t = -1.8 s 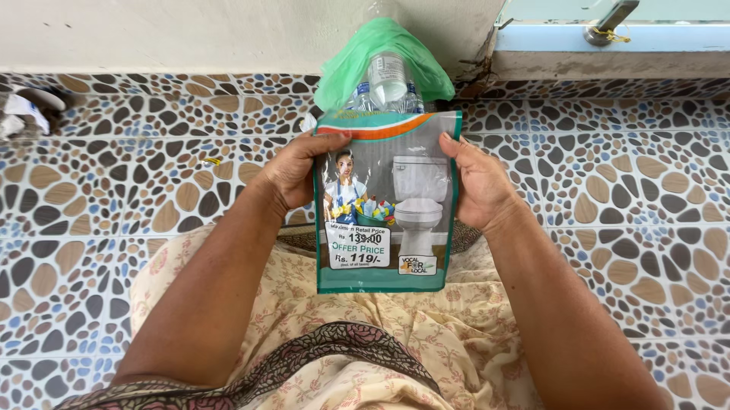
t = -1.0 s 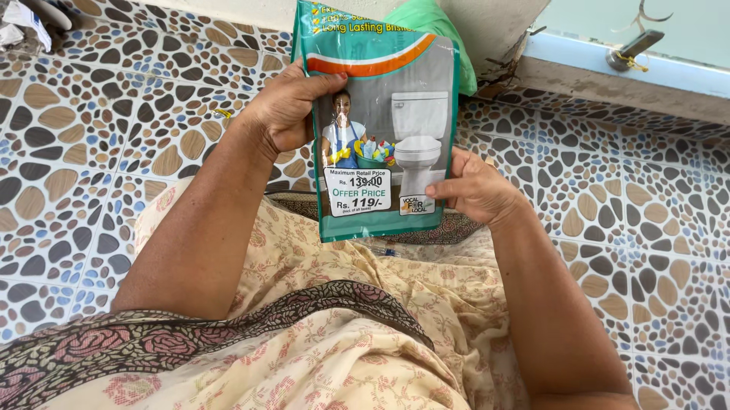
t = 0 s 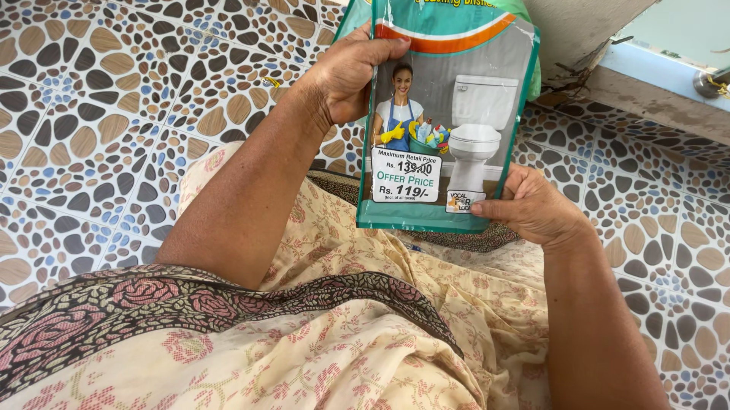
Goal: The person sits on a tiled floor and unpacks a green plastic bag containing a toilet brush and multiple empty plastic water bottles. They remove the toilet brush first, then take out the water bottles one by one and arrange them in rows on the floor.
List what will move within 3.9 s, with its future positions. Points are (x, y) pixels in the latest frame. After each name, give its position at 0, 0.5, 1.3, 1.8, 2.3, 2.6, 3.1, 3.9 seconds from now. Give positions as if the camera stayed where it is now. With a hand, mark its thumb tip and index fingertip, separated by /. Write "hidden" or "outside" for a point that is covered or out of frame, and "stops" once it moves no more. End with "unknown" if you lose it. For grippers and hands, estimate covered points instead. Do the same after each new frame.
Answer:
teal plastic toilet brush packet: (443, 105) (443, 107) (442, 104) (456, 135) (485, 163) (482, 157) (469, 121) (444, 109)
left hand: (403, 43)/(411, 31) (401, 42)/(411, 32) (402, 47)/(411, 31) (428, 130)/(440, 113) (410, 203)/(416, 200) (426, 104)/(465, 122) (434, 122)/(449, 83) (405, 67)/(404, 30)
right hand: (477, 209)/(468, 180) (479, 206)/(471, 174) (476, 209)/(467, 184) (553, 155)/(507, 129) (585, 136)/(585, 115) (539, 159)/(547, 133) (499, 174)/(499, 145) (491, 188)/(482, 157)

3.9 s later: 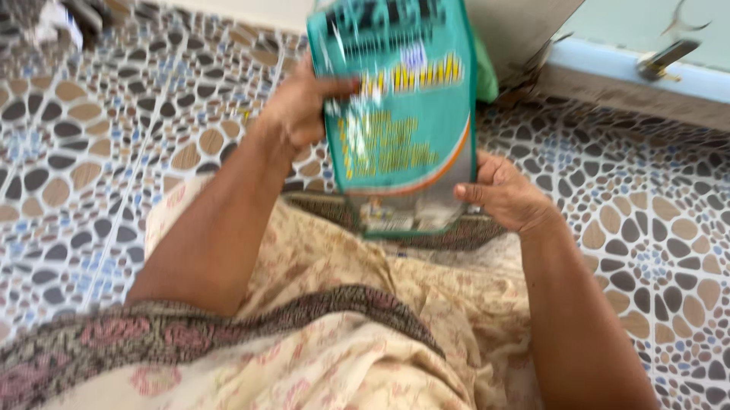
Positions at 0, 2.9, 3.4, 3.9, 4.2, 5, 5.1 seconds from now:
teal plastic toilet brush packet: (399, 120) (392, 139) (424, 151) (437, 155) stops
right hand: (455, 191)/(444, 161) (442, 194)/(430, 168) (462, 172)/(459, 146) (473, 165)/(470, 137) stops

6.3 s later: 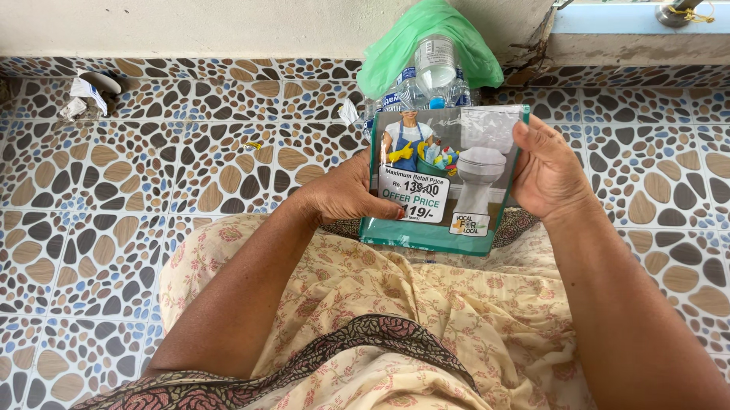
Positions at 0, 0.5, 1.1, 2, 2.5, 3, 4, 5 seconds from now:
teal plastic toilet brush packet: (443, 173) (442, 171) (439, 172) (436, 176) (436, 175) (435, 173) (430, 168) (423, 169)
left hand: (401, 214)/(410, 158) (400, 205)/(404, 144) (401, 195)/(403, 145) (400, 197)/(405, 159) (398, 198)/(402, 159) (400, 188)/(400, 149) (390, 197)/(381, 136) (386, 190)/(391, 138)
right hand: (519, 127)/(497, 117) (495, 158)/(493, 124) (492, 158)/(492, 126) (486, 159)/(483, 129) (485, 158)/(482, 129) (485, 151)/(481, 124) (480, 161)/(480, 119) (477, 164)/(477, 111)

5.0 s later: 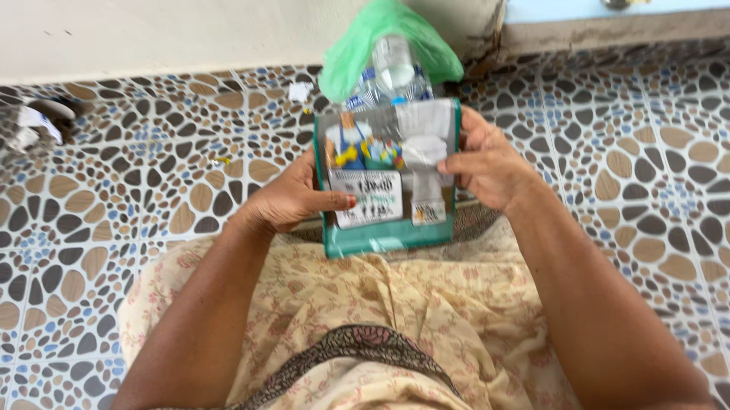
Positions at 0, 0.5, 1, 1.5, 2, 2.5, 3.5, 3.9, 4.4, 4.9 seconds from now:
teal plastic toilet brush packet: (388, 173) (391, 193) (387, 186) (406, 155) (416, 125) (401, 137) (396, 167) (397, 171) (399, 179) (364, 233)
left hand: (352, 198)/(354, 144) (313, 130)/(318, 123) (324, 199)/(318, 95) (334, 218)/(341, 114) (342, 216)/(336, 113) (341, 170)/(295, 89) (336, 175)/(284, 86) (334, 176)/(282, 86) (337, 176)/(317, 97) (384, 226)/(390, 186)
right hand: (440, 163)/(435, 111) (440, 224)/(423, 203) (487, 175)/(422, 153) (456, 135)/(459, 110) (432, 162)/(439, 125) (425, 171)/(427, 125) (422, 175)/(426, 125) (423, 176)/(426, 126) (422, 190)/(415, 148) (401, 186)/(390, 166)

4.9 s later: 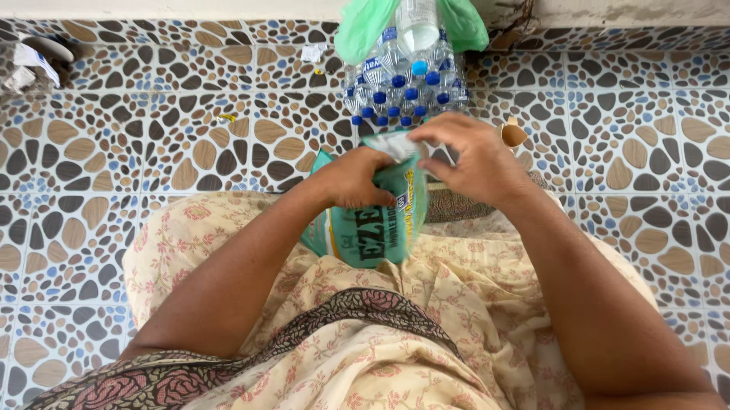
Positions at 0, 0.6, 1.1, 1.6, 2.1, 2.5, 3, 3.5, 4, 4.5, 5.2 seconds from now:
teal plastic toilet brush packet: (374, 211) (415, 137) (418, 133) (411, 150) (438, 103) (426, 137) (420, 156) (394, 98) (426, 82) (412, 80) (350, 114)
left hand: (395, 205)/(405, 165) (381, 125)/(372, 92) (383, 131)/(378, 100) (354, 109)/(361, 91) (365, 184)/(382, 164) (370, 166)/(378, 138) (379, 159)/(378, 132) (342, 99)/(340, 82) (386, 160)/(383, 136) (375, 173)/(383, 129) (332, 89)/(318, 74)
right hand: (421, 166)/(411, 143) (497, 96)/(464, 111) (483, 107)/(474, 104) (454, 161)/(441, 153) (530, 97)/(491, 79) (471, 127)/(478, 111) (455, 139)/(466, 105) (439, 168)/(435, 151) (464, 129)/(462, 112) (452, 138)/(453, 119) (435, 151)/(434, 123)

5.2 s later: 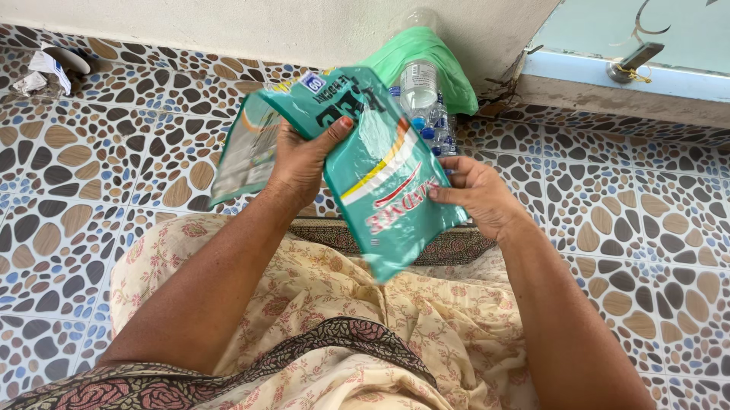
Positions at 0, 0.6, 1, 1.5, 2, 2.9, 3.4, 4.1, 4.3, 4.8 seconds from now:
teal plastic toilet brush packet: (359, 148) (367, 149) (364, 147) (368, 164) (403, 114) (401, 208) (391, 219) (398, 116) (396, 114) (423, 147)
left hand: (348, 124)/(335, 110) (347, 131)/(322, 123) (346, 133)/(317, 132) (379, 174)/(352, 153) (333, 113)/(308, 86) (276, 82)/(256, 61) (366, 212)/(377, 190) (345, 127)/(354, 126) (345, 124)/(356, 123) (372, 186)/(384, 164)
right hand: (431, 191)/(433, 166) (477, 149)/(473, 137) (423, 205)/(406, 202) (422, 220)/(408, 213) (466, 149)/(425, 140) (435, 171)/(418, 186) (458, 163)/(431, 182) (437, 179)/(430, 181) (448, 169)/(438, 167) (477, 139)/(466, 137)

